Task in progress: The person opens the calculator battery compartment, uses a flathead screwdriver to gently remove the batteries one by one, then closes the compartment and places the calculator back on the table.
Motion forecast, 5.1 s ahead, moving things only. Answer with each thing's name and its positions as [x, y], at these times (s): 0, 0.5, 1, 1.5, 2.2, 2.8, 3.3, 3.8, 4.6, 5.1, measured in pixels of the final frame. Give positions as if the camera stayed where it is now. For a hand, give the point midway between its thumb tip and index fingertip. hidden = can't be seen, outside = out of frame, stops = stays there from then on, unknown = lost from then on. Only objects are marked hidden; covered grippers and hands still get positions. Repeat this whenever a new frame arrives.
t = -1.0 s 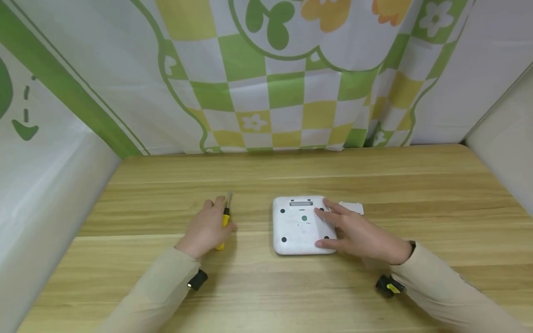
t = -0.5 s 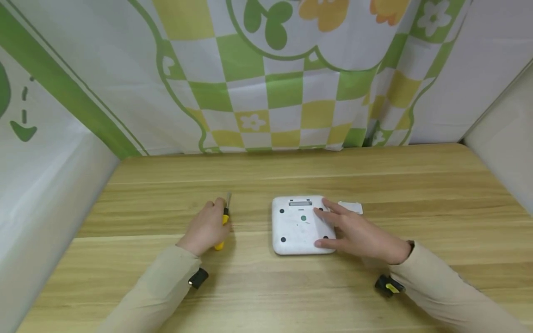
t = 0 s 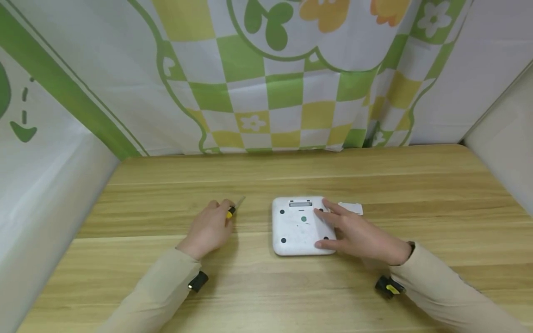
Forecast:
yellow-handled screwdriver: [229, 216] [239, 207] [254, 209] [260, 208] [274, 201] [269, 201] [265, 202] [267, 203] [256, 207] [261, 209]
left hand: [225, 211] [237, 204] [254, 209] [261, 208] [265, 203] [269, 198] [265, 204] [269, 202] [258, 207] [262, 209]

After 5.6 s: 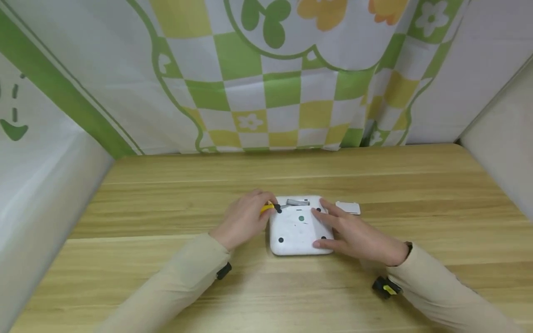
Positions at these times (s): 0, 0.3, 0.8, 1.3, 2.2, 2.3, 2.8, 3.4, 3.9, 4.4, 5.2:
yellow-handled screwdriver: [267, 207] [271, 208] [271, 208] [268, 204] [261, 206] [258, 206] [247, 214] [229, 221] [219, 225] stops
small gray battery: [297, 203] [297, 201] [297, 199] [302, 152] stops
left hand: [268, 208] [272, 208] [272, 207] [269, 204] [257, 206] [256, 206] [244, 210] [226, 216] [215, 220] stops

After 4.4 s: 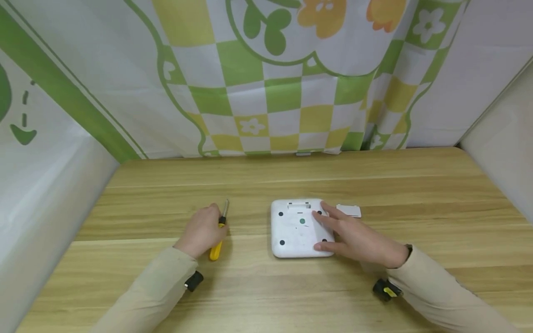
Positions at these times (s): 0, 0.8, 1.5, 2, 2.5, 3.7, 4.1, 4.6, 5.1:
left hand: [217, 224] [220, 222] [245, 216] [270, 224] [281, 232] [283, 233] unknown
right hand: [306, 228] [306, 228] [306, 228] [306, 228] [306, 227] [308, 227] [325, 214] [335, 214] [337, 213]

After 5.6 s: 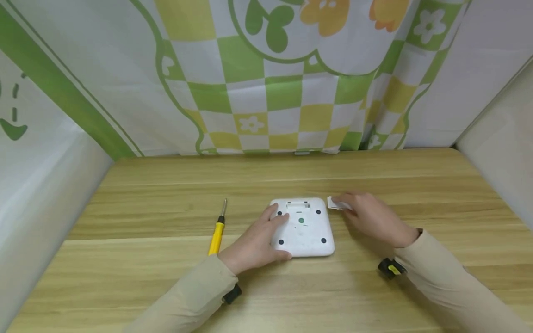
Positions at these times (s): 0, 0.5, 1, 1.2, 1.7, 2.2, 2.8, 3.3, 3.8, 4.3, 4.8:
white battery cover: [338, 203] [321, 204] [309, 207] [303, 207] [297, 207] stops
right hand: [330, 204] [316, 204] [306, 206] [299, 208] [292, 209] [290, 209] [290, 209] [291, 210] [296, 215] stops

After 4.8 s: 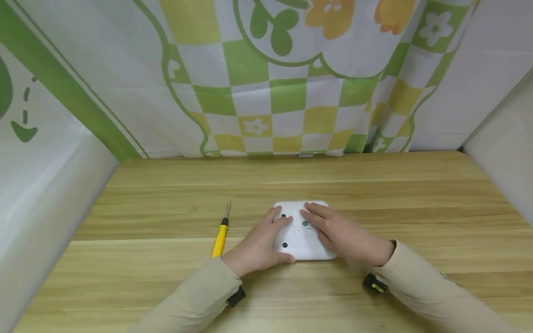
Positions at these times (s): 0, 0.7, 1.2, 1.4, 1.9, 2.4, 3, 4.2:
left hand: [285, 236] [280, 231] [278, 223] [281, 220] [272, 212] [273, 213] [286, 216] [294, 215]
right hand: [300, 219] [306, 226] [307, 226] [308, 226] [307, 218] [306, 217] [306, 217] [303, 209]

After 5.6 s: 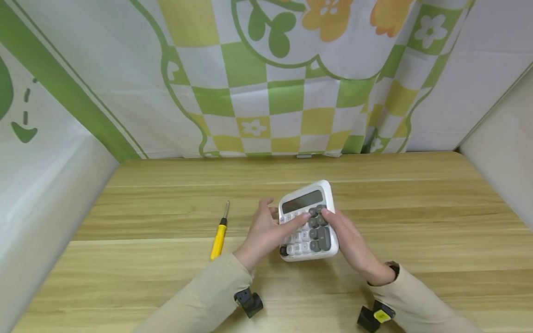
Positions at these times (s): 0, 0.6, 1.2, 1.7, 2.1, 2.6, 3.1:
left hand: [281, 205] [282, 213] [273, 212] [269, 210] stops
right hand: [310, 207] [315, 202] [317, 206] [319, 207] [319, 212] stops

